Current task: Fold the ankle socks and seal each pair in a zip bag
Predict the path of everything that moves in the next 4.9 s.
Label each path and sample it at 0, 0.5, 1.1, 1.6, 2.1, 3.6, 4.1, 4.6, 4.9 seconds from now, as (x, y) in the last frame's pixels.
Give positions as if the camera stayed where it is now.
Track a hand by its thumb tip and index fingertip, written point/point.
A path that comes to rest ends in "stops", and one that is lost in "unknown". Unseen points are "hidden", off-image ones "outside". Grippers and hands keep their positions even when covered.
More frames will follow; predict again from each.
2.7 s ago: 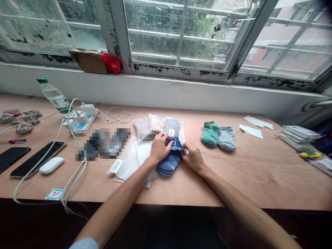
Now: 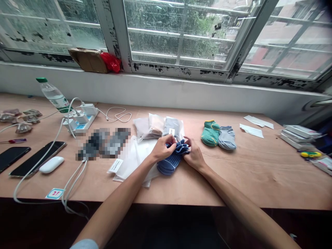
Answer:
blue striped ankle socks: (171, 158) (171, 157) (171, 158) (171, 157) (176, 152) (187, 139) (192, 137) (201, 135) (200, 138)
frosted zip bag with logo: (139, 158) (139, 158) (139, 158) (139, 158) (139, 158) (160, 137) (169, 139) (174, 130) (176, 133)
left hand: (176, 144)/(176, 145) (171, 142)/(169, 143) (178, 143)/(177, 146) (171, 141)/(170, 143) (182, 150)/(180, 140) (168, 132)/(165, 137) (181, 137)/(179, 141) (188, 140)/(187, 142) (189, 143)/(187, 144)
right hand: (186, 153)/(182, 139) (184, 154)/(181, 150) (185, 153)/(179, 148) (182, 153)/(179, 148) (180, 148)/(185, 140) (186, 140)/(183, 137) (191, 138)/(189, 132) (191, 140)/(191, 138) (184, 144)/(186, 142)

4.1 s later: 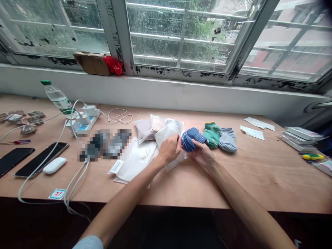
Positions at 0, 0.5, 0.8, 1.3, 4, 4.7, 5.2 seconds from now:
blue striped ankle socks: (192, 138) (201, 136) (200, 140) (193, 141) (184, 148) (188, 149) (191, 149)
frosted zip bag with logo: (170, 140) (175, 132) (177, 135) (174, 140) (184, 148) (190, 151) (192, 150)
left hand: (181, 139)/(180, 143) (189, 141)/(187, 144) (189, 145)/(187, 146) (189, 146)/(187, 149) (181, 132)/(178, 131) (187, 138)/(184, 138) (191, 146)/(187, 142)
right hand: (192, 139)/(190, 134) (192, 142)/(191, 140) (185, 146)/(187, 144) (188, 145)/(190, 148) unknown

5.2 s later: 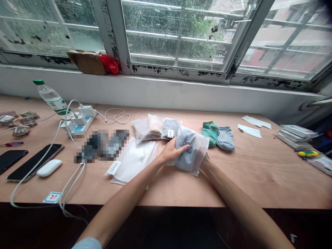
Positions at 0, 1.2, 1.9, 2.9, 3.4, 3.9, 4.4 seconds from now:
frosted zip bag with logo: (190, 149) (167, 142) (170, 144) (178, 148) (179, 138) (180, 131) (174, 129)
zip bag of mauve socks: (141, 129) (141, 129) (141, 129) (141, 129) (141, 129) (142, 129) (149, 128)
left hand: (190, 146)/(186, 142) (182, 157)/(182, 156) (181, 160)/(183, 160) (188, 170)/(187, 172) (191, 161)/(184, 157) (154, 127)/(145, 121) (158, 130)/(155, 122)
right hand: (192, 139)/(186, 142) (183, 148)/(182, 151) (184, 152)/(185, 146) (184, 130)/(189, 127) (186, 135)/(185, 138) (179, 138)/(187, 128) (180, 145)/(179, 127)

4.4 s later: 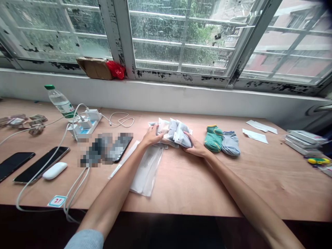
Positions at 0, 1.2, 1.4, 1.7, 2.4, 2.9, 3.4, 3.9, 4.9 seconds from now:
green ankle socks with yellow trim: (213, 139) (213, 139) (213, 139) (216, 136) (193, 140) (174, 160) stops
frosted zip bag with logo: (182, 135) (180, 136) (183, 136) (190, 135) stops
frosted zip bag with white label: (145, 169) (150, 171) (155, 168) (157, 168) (146, 167) stops
left hand: (163, 134)/(159, 126) (168, 155)/(163, 161) (170, 152)/(168, 156) (169, 150)/(167, 154) (175, 138)/(178, 149) (178, 144)/(177, 148) (172, 146)/(173, 146) (176, 154)/(178, 152) (184, 150)/(182, 151)
right hand: (185, 149)/(184, 131) (179, 148)/(182, 134) (187, 149)/(188, 140) (211, 148)/(206, 139) (188, 155)/(186, 145) (179, 158)/(176, 156) (179, 156)/(177, 157) (185, 152)/(183, 147) (186, 151)/(183, 147)

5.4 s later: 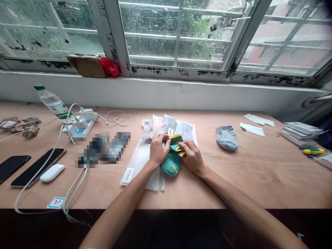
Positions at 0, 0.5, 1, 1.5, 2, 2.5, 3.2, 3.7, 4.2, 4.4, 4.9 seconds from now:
green ankle socks with yellow trim: (172, 156) (173, 157) (173, 156) (173, 155) (173, 156) (172, 155) (172, 156) (175, 156) (177, 150) (176, 149) (186, 140)
left hand: (169, 140)/(170, 138) (180, 148)/(181, 147) (169, 141)/(169, 139) (170, 140)/(170, 137) (177, 143)/(174, 140) (168, 140)/(168, 141) (170, 141)/(168, 140) (187, 161)/(184, 144) (179, 143)/(179, 140) (175, 138)/(175, 139) (160, 159)/(158, 162)
right hand: (183, 149)/(177, 146) (184, 149)/(178, 144) (184, 150)/(181, 151) (184, 151)/(180, 147) (182, 149)/(179, 147) (182, 151)/(179, 149) (181, 151)/(179, 147) (179, 152)/(180, 143) (185, 144)/(184, 140) (180, 151)/(176, 149) (189, 141)/(187, 134)

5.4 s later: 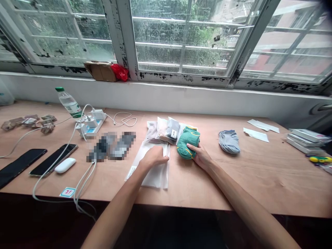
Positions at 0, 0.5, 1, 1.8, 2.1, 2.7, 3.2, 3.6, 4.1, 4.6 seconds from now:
green ankle socks with yellow trim: (188, 142) (188, 141) (195, 141) (198, 138) (195, 142) (196, 144) (192, 144) (193, 146) (189, 149) (190, 147)
frosted zip bag with white label: (151, 164) (160, 151) (172, 145) (171, 144) (170, 145) (172, 144) (170, 145) (170, 147) (170, 148) (171, 151)
left hand: (164, 157)/(161, 159) (165, 136)/(163, 141) (182, 138)/(182, 143) (186, 139)/(183, 143) (186, 139)/(182, 142) (190, 141)/(187, 143) (188, 139)/(185, 142) (187, 141)/(185, 144) (186, 140)/(184, 143) (184, 142)/(181, 139)
right hand: (188, 145)/(187, 139) (189, 144)/(186, 139) (193, 140)/(191, 136) (182, 148)/(184, 142) (187, 145)/(189, 139) (182, 152)/(184, 147) (181, 152)/(182, 143) (192, 141)/(189, 141) (181, 153)/(182, 148) (189, 142)/(184, 140)

